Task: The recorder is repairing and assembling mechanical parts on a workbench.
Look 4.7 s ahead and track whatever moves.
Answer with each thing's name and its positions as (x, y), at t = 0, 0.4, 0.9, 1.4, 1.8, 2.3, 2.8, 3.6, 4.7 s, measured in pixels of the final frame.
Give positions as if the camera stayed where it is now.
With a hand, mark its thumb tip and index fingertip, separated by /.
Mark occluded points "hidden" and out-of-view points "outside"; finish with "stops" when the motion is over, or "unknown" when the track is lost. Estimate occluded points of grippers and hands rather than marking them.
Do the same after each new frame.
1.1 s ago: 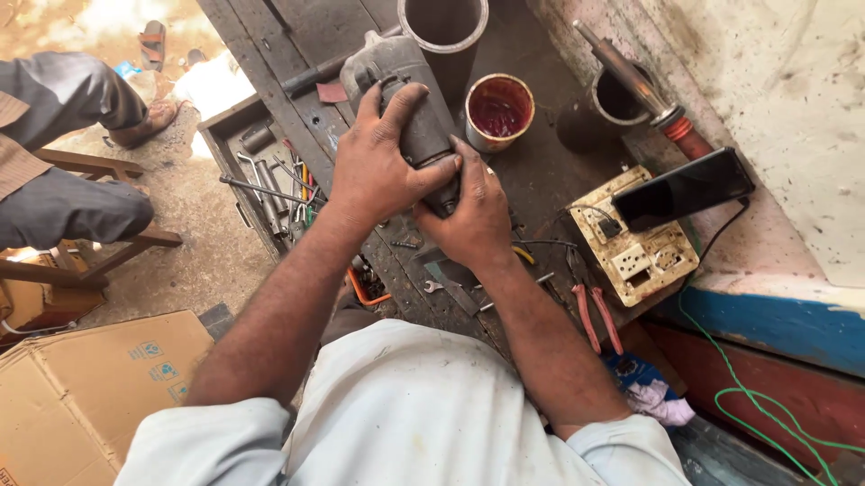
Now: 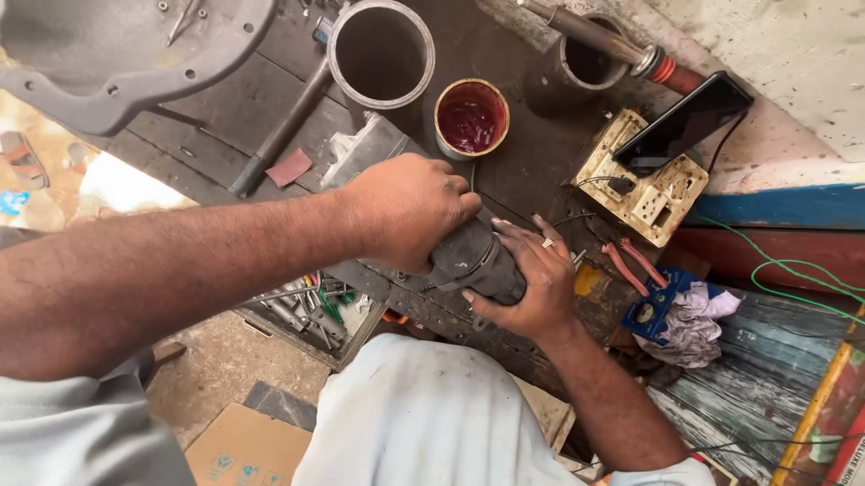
left hand: (418, 264)/(449, 215) (438, 244)/(452, 220) (459, 306)/(524, 222) (460, 298)/(498, 235) (457, 298)/(489, 232) (458, 297)/(494, 231) (457, 298)/(494, 230) stops
right hand: (466, 291)/(494, 237) (463, 290)/(492, 234) (458, 294)/(491, 228) (502, 295)/(515, 287) (500, 296)/(514, 282) (504, 295)/(516, 282) (504, 291)/(518, 285) stops

